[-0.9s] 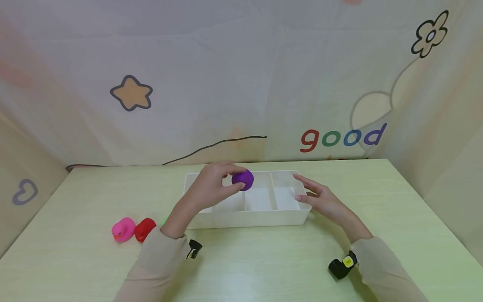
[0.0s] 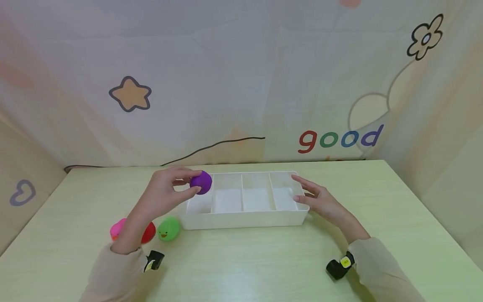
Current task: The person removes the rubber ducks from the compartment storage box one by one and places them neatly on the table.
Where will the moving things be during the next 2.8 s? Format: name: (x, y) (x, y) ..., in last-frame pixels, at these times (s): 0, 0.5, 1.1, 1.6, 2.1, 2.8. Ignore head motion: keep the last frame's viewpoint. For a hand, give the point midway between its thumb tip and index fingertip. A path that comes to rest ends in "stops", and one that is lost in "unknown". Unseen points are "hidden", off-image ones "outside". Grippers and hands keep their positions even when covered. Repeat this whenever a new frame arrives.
purple rubber duck: (201, 182) (175, 191) (135, 198) (108, 209) (96, 220) (94, 233)
left hand: (205, 180) (181, 190) (142, 196) (117, 205) (107, 216) (105, 227)

